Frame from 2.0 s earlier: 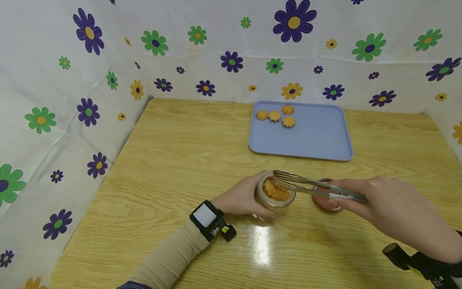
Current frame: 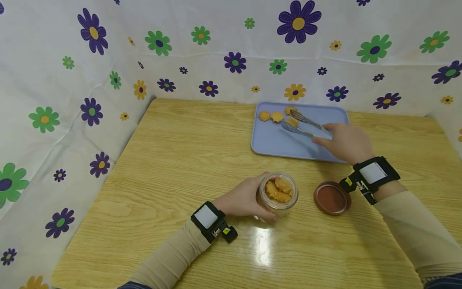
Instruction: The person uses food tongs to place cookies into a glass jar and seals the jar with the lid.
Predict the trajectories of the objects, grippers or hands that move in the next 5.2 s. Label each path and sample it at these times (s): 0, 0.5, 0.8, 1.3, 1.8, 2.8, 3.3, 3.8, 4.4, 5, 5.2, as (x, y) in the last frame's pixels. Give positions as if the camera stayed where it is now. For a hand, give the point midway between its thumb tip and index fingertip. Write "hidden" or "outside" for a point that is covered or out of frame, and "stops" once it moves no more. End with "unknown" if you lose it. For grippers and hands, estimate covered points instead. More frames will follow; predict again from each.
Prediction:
metal food tongs: (316, 130) (317, 132) (318, 132) (320, 130) (323, 135) (335, 156) (327, 182) (317, 194) (314, 194) (323, 179) (326, 164)
flower-shaped cookie: (292, 123) (294, 122) (296, 120) (297, 118) (300, 121) (296, 138) (289, 171) (279, 187) (278, 187) (281, 185) (281, 185)
right hand: (306, 135) (305, 136) (306, 136) (308, 136) (313, 142) (329, 164) (327, 189) (311, 197) (309, 198) (320, 184) (324, 169)

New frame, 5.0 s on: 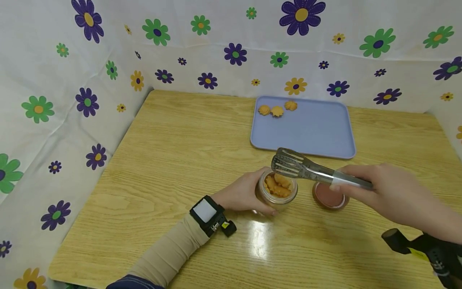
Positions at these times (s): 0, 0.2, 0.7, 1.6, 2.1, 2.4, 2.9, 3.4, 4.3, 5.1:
metal food tongs: (323, 174) (326, 160) (316, 119) (299, 118) (300, 119) (300, 120) (302, 116) (316, 119) (322, 182) (323, 181)
flower-shaped cookie: (277, 111) (277, 111) (277, 111) (277, 111) (276, 108) (275, 106) (274, 102) (282, 99) (276, 176) (276, 185)
right hand: (320, 180) (324, 165) (309, 130) (290, 124) (290, 126) (289, 126) (291, 123) (311, 132) (323, 187) (322, 186)

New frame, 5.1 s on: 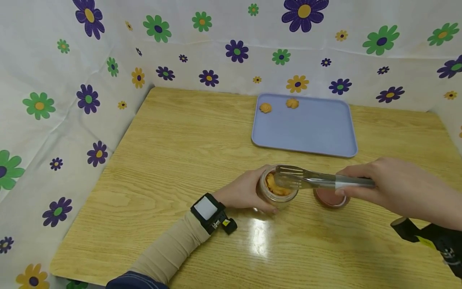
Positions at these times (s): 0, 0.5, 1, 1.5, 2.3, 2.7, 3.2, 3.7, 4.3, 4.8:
metal food tongs: (325, 180) (325, 178) (324, 127) (320, 99) (316, 111) (319, 110) (328, 113) (340, 163) (325, 180) (325, 181)
flower-shaped cookie: (292, 104) (292, 104) (292, 104) (292, 104) (293, 103) (296, 100) (300, 101) (286, 149) (278, 178) (279, 181)
right hand: (324, 184) (325, 181) (321, 132) (309, 109) (305, 118) (309, 119) (319, 128) (335, 167) (321, 184) (321, 183)

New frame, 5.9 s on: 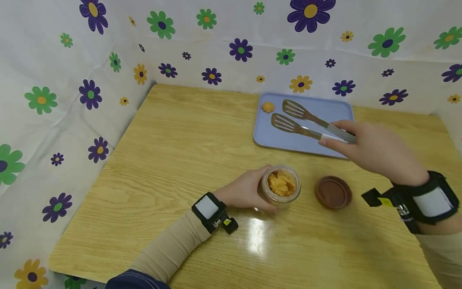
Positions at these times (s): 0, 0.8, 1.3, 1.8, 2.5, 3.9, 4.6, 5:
metal food tongs: (318, 129) (293, 111) (289, 113) (297, 109) (328, 123) (324, 180) (329, 184) (325, 181)
flower-shaped cookie: (268, 107) (268, 107) (267, 107) (271, 102) (287, 116) (281, 180) stops
right hand: (313, 135) (284, 116) (281, 118) (288, 116) (325, 130) (323, 182) (328, 185) (324, 184)

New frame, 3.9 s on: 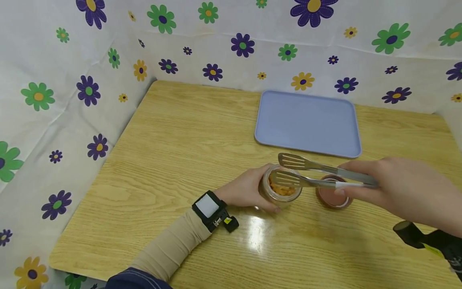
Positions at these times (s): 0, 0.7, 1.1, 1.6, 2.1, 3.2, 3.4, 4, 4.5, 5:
metal food tongs: (327, 176) (332, 180) (328, 177) (327, 177) (329, 167) (317, 118) (317, 120) (320, 124) stops
right hand: (325, 179) (330, 182) (326, 181) (326, 178) (329, 167) (304, 124) (305, 126) (304, 132) (307, 185) (307, 188)

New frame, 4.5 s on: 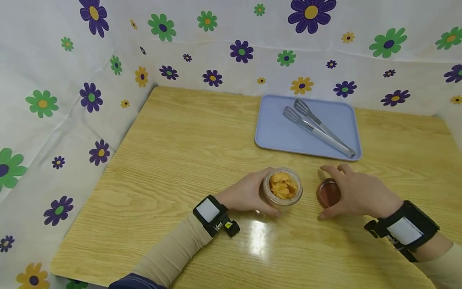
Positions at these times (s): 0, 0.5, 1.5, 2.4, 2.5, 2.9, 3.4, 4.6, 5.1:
round reddish-brown jar lid: (334, 194) (334, 193) (315, 164) (282, 184) stops
right hand: (307, 188) (307, 191) (288, 164) (256, 186) (256, 186) (257, 188) (256, 188) (262, 179) (267, 183)

